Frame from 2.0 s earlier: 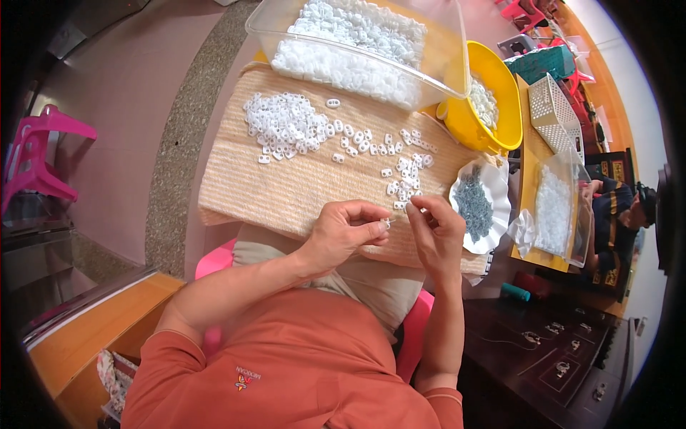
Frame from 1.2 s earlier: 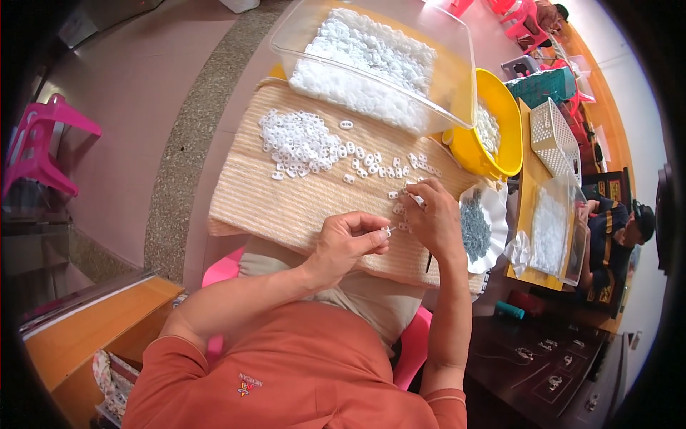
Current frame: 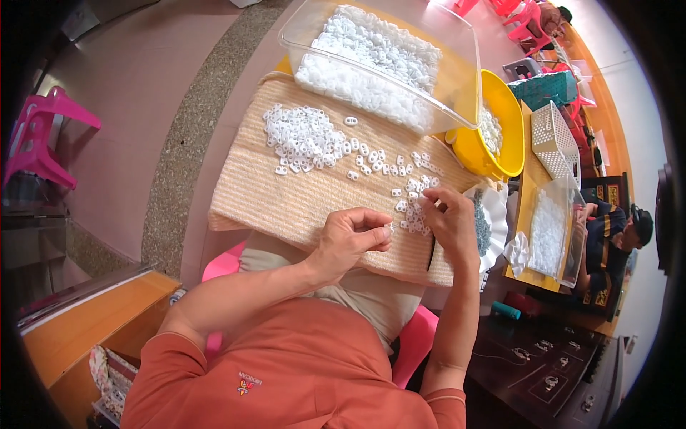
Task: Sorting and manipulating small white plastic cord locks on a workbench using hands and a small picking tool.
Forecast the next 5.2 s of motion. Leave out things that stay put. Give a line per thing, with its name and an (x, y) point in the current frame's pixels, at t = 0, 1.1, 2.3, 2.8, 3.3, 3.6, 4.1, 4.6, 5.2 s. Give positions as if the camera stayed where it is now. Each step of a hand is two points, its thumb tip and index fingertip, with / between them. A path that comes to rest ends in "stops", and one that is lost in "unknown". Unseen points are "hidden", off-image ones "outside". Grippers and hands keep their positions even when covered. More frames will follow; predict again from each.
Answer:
small white plastic cord lock insert: (388, 227) (389, 226) (388, 218) (379, 206) (382, 212) (380, 212) (379, 214) stops
white oval plastic cord lock shell: hidden hidden (354, 153) (390, 200) (389, 215) (384, 220) (385, 223) (391, 220) (392, 220)
left hand: (387, 232)/(390, 222) (387, 229)/(391, 222) (384, 223)/(388, 212) (375, 207)/(378, 199) (374, 214)/(376, 204) (374, 216)/(377, 205) (375, 219)/(378, 209) stops
right hand: (427, 200)/(430, 192) (414, 188)/(417, 183) (360, 158)/(356, 148) (393, 204)/(391, 190) (388, 221)/(389, 207) (384, 227)/(384, 213) (379, 237)/(382, 219) (388, 229)/(390, 211) (389, 232)/(391, 212)

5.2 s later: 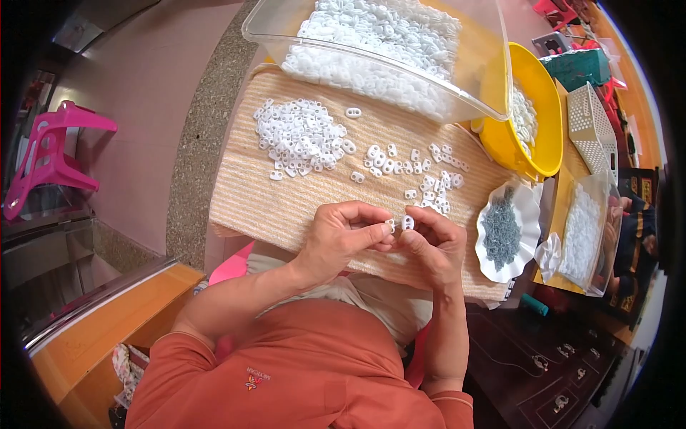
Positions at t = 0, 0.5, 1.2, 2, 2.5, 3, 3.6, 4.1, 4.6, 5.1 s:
white oval plastic cord lock shell: (407, 223) (406, 225) (409, 222) (416, 221) (420, 220) (430, 217) (413, 219) (402, 222) (401, 224) (397, 225)
right hand: (402, 237)/(406, 213) (399, 243)/(406, 215) (402, 238)/(408, 213) (414, 226)/(414, 207) (421, 224)/(418, 209) (434, 220)/(426, 202) (411, 228)/(413, 210) (394, 242)/(406, 220) (390, 242)/(403, 227) (389, 241)/(396, 234)

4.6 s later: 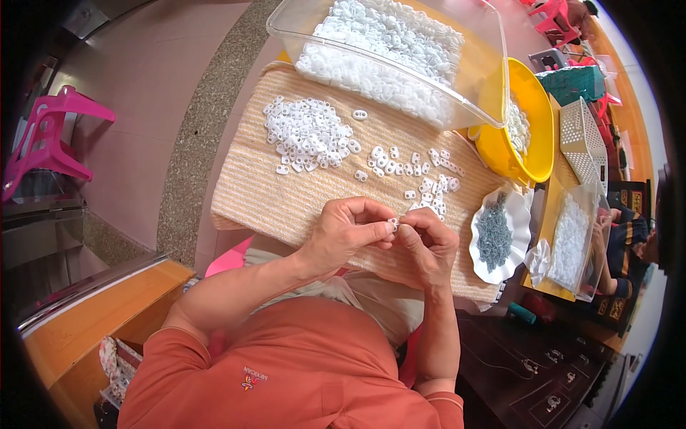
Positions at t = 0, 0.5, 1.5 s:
right hand: (389, 239)/(401, 226) (389, 238)/(395, 233) (407, 229)/(408, 214)

